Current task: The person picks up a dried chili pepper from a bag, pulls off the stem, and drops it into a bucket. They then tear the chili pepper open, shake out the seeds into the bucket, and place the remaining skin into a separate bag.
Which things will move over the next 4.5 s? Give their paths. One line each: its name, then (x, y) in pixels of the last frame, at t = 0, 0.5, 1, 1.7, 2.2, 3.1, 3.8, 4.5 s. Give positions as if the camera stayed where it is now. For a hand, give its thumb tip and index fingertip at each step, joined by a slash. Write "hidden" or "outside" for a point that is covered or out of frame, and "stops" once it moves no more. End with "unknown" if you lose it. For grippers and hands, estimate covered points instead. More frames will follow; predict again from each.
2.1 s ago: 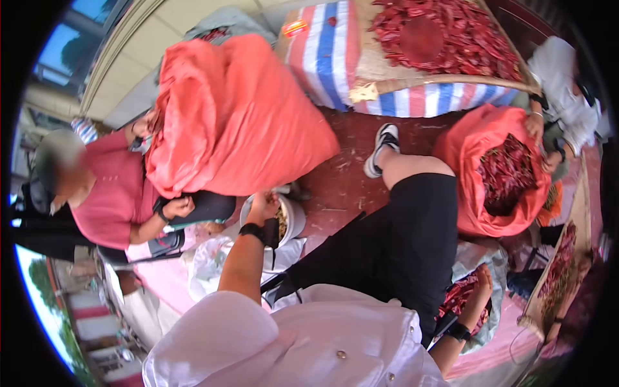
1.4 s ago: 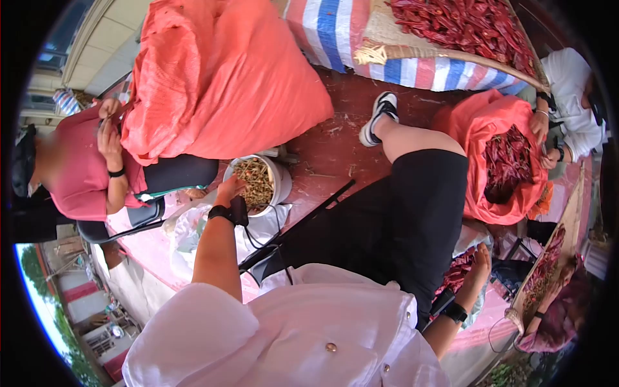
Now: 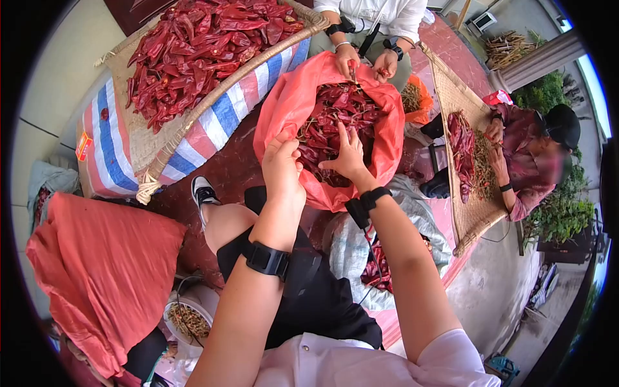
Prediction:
handful of dried red chilies: hidden hidden hidden hidden (344, 133) (365, 106) (356, 120) (477, 130)
left hand: (296, 141)/(288, 134) (305, 131)/(298, 125) (309, 131)/(304, 125) (314, 131)/(308, 124) (308, 133)/(301, 127) (305, 137)/(298, 130) (305, 135)/(299, 129) (308, 139)/(301, 132)
right hand: (323, 168)/(343, 121) (308, 159)/(318, 111) (318, 166)/(321, 125) (327, 160)/(321, 131) (346, 148)/(349, 126) (363, 116)/(372, 96) (354, 128)/(367, 112) (484, 126)/(487, 124)

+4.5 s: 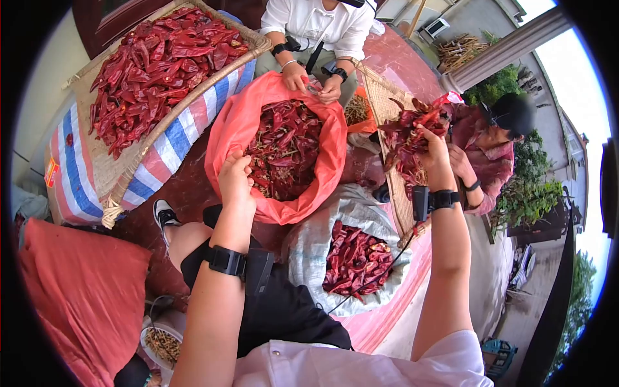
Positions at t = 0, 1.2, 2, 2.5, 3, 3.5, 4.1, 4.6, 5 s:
red woven sack of chilies: (278, 147) (267, 141) (263, 134) (270, 131) (274, 132) (272, 140) stops
left hand: (248, 158)/(242, 152) (246, 149)/(241, 145) (249, 146)/(243, 140) (250, 146)/(246, 139) (255, 147)/(251, 141) stops
right hand: (420, 126)/(423, 124) (277, 189)/(295, 157) (258, 171)/(274, 160) (246, 177)/(264, 155) (247, 173)/(254, 161) (273, 173)/(278, 162) (273, 174)/(295, 152) (247, 191)/(266, 170) (260, 198)/(262, 171)

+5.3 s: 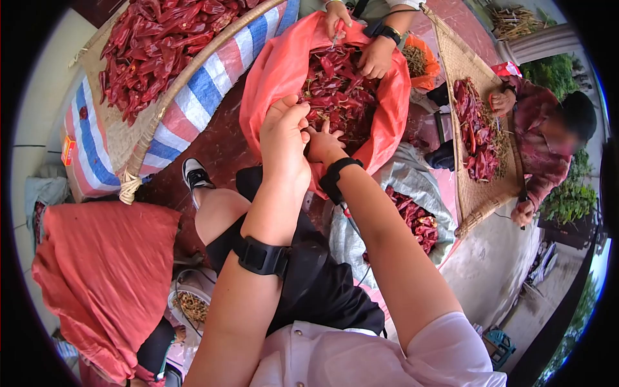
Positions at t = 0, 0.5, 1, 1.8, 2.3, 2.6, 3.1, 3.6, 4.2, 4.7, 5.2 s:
red woven sack of chilies: (326, 100) (321, 101) (319, 106) (334, 108) (338, 109) (334, 107) (330, 106) (329, 98) (314, 76) stops
handful of dried red chilies: hidden (329, 134) (347, 104) (481, 129) (486, 164) (482, 168) (482, 168) hidden hidden hidden hidden
left hand: (305, 106)/(297, 97) (304, 106)/(297, 98) (304, 107)/(298, 99) (304, 110)/(298, 102) (307, 113)/(297, 105) (307, 111)/(297, 103) (304, 110)/(294, 102) (306, 109)/(300, 101) (312, 103)/(305, 93) stops
right hand: (310, 153)/(310, 127) (332, 148)/(328, 129) (344, 114)/(344, 101) (477, 131)/(475, 123) (484, 160)/(497, 150) (476, 166)/(492, 139) (473, 161)/(475, 144) (426, 127)/(430, 119) (336, 99)/(373, 96) (314, 115)/(350, 107) (314, 127)/(346, 109)

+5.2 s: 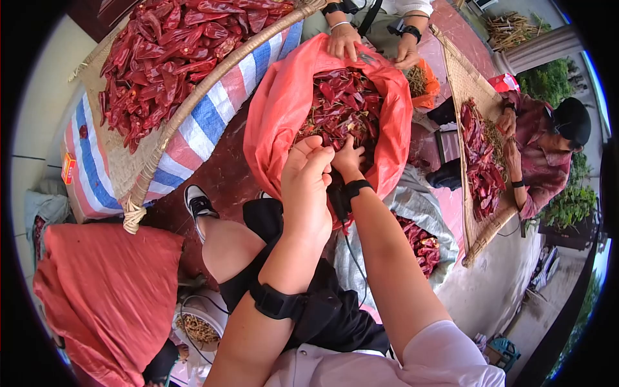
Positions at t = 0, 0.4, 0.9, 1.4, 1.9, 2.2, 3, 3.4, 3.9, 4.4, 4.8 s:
red woven sack of chilies: (329, 121) (331, 123) (327, 126) (329, 138) (324, 146) (331, 146) (371, 138) (370, 142) (342, 151) (333, 146) (333, 145)
handful of dried red chilies: hidden hidden hidden (355, 133) (376, 121) (408, 121) (498, 157) (494, 169) hidden hidden hidden
right hand: (319, 157)/(351, 136) (318, 158)/(346, 139) (329, 159)/(337, 137) (349, 148)/(356, 133) (371, 123)/(380, 109) (404, 116)/(411, 102) (498, 159)/(506, 154) (506, 158)/(507, 151) (371, 143)/(373, 130) (315, 180)/(336, 155) (319, 187)/(330, 169)

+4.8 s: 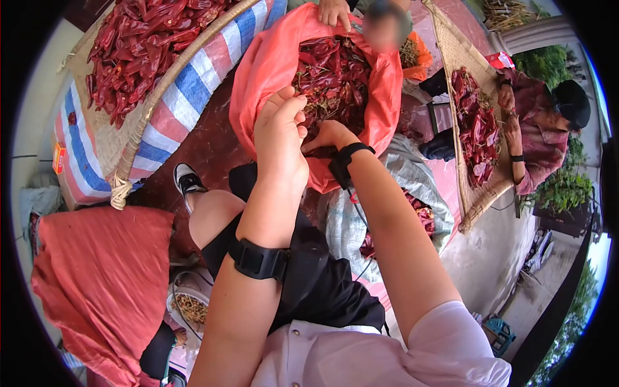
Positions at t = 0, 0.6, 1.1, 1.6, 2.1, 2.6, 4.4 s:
red woven sack of chilies: (314, 95) (315, 94) (315, 93) (317, 95) (342, 97) (351, 96) (336, 90)
handful of dried red chilies: hidden hidden (332, 107) (348, 84) (479, 97) (501, 160) (489, 133)
right hand: (307, 152)/(319, 134) (312, 156)/(312, 146) (340, 121)/(343, 96) (346, 77)/(349, 71) (487, 90)/(483, 87) (522, 151)/(516, 150) (466, 143)/(470, 132)

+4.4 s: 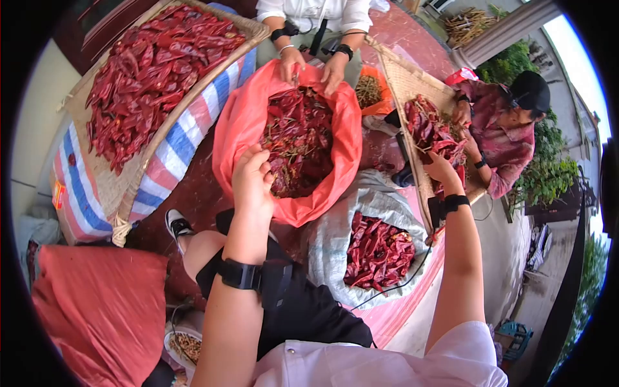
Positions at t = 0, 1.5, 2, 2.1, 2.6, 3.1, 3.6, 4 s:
red woven sack of chilies: (290, 140) (278, 131) (284, 141) (286, 141) (284, 137) (287, 141) (291, 144) (293, 144)
right hand: (425, 164)/(427, 153) (255, 167)/(268, 165) (309, 166)/(319, 152) (309, 160)/(323, 140) (255, 195)/(261, 184) (261, 199)/(258, 188) (263, 195)/(262, 187) (282, 183)/(278, 174)

